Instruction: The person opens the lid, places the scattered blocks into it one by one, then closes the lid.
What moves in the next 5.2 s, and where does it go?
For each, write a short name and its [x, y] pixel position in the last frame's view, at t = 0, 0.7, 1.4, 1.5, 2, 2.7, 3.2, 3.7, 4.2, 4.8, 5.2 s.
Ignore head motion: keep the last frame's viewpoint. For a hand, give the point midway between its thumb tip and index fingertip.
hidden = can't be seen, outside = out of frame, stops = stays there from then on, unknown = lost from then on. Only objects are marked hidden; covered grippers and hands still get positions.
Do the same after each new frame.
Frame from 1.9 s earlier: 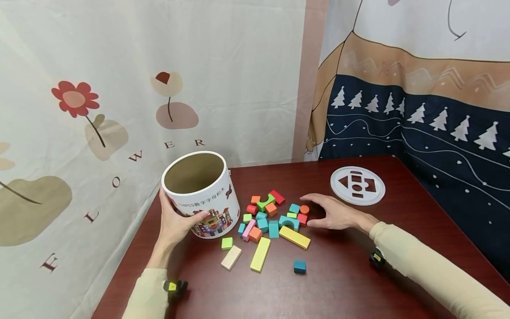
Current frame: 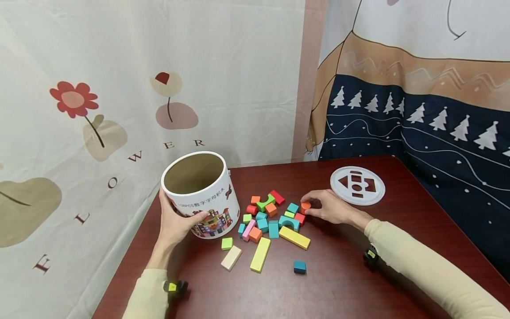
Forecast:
orange cylinder block: [305, 206] [292, 185] [274, 173] [265, 169] [229, 162] [201, 156] [199, 159] [198, 161] hidden hidden hidden
right hand: [297, 208] [284, 186] [265, 175] [256, 171] [217, 164] [190, 160] [188, 162] [187, 165] [181, 162] [178, 164] [186, 164]

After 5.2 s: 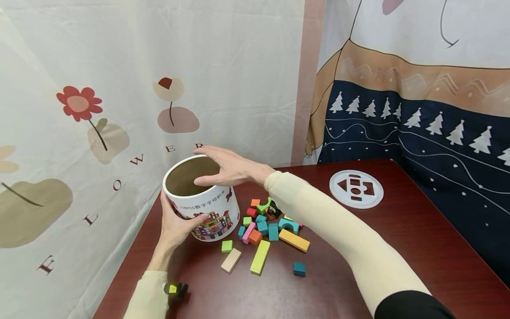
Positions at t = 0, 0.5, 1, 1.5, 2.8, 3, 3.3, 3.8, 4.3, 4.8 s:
long golden-yellow block: [295, 240] [295, 240] [295, 240] [295, 240] [295, 240] [295, 240] [294, 238] [294, 239] [295, 240] [289, 208]
right hand: [187, 166] [225, 176] [267, 189] [288, 210] [291, 241] [291, 243] [291, 245] [293, 244] [294, 245] [287, 216]

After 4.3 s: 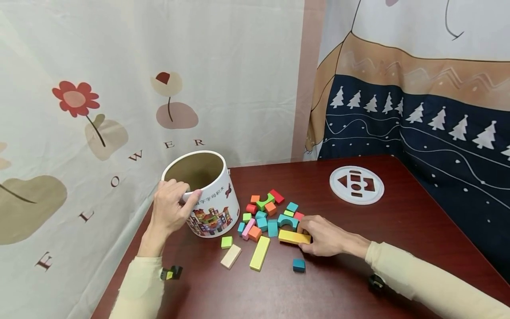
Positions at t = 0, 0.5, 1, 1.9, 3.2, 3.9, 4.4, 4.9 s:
long golden-yellow block: [294, 237] [287, 205] [272, 175] [227, 153] [193, 162] hidden hidden hidden
right hand: [293, 242] [286, 213] [271, 183] [227, 158] [195, 166] [181, 155] [183, 157] [194, 164]

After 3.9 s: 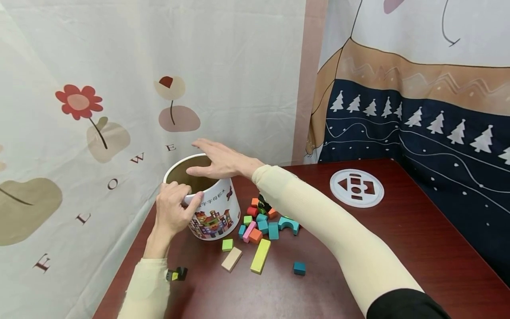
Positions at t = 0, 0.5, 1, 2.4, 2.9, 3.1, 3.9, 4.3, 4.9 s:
small dark teal block: [300, 269] [300, 269] [300, 269] [300, 269] [300, 269] [300, 269] [300, 264] [300, 263] [296, 240]
right hand: [183, 157] [184, 159] [195, 166] [280, 249] [285, 269] [287, 272] [290, 270] [290, 269] [285, 247]

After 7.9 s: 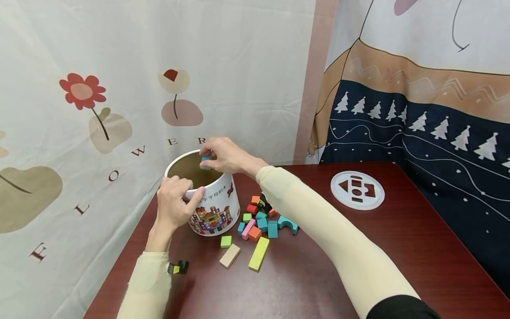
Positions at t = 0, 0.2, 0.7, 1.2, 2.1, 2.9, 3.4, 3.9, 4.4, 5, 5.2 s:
right hand: [193, 161] [191, 158] [187, 151] [190, 152] [221, 165] [260, 192] [277, 211] [282, 224] [283, 229] stops

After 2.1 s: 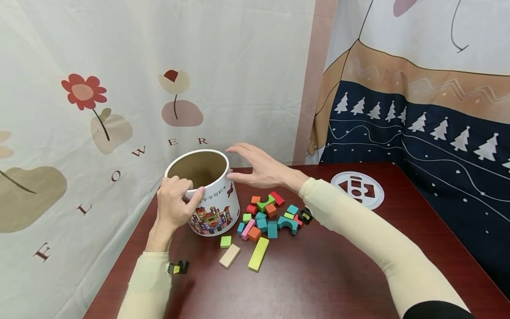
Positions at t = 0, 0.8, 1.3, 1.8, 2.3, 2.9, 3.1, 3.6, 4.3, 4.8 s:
teal arch block: [288, 222] [288, 222] [288, 222] [288, 222] [288, 222] [288, 223] [288, 223] [287, 217] [280, 182] [244, 165]
right hand: [220, 165] [259, 192] [276, 211] [281, 224] [283, 229] [284, 228] [285, 228] [284, 223] [277, 189] [241, 172]

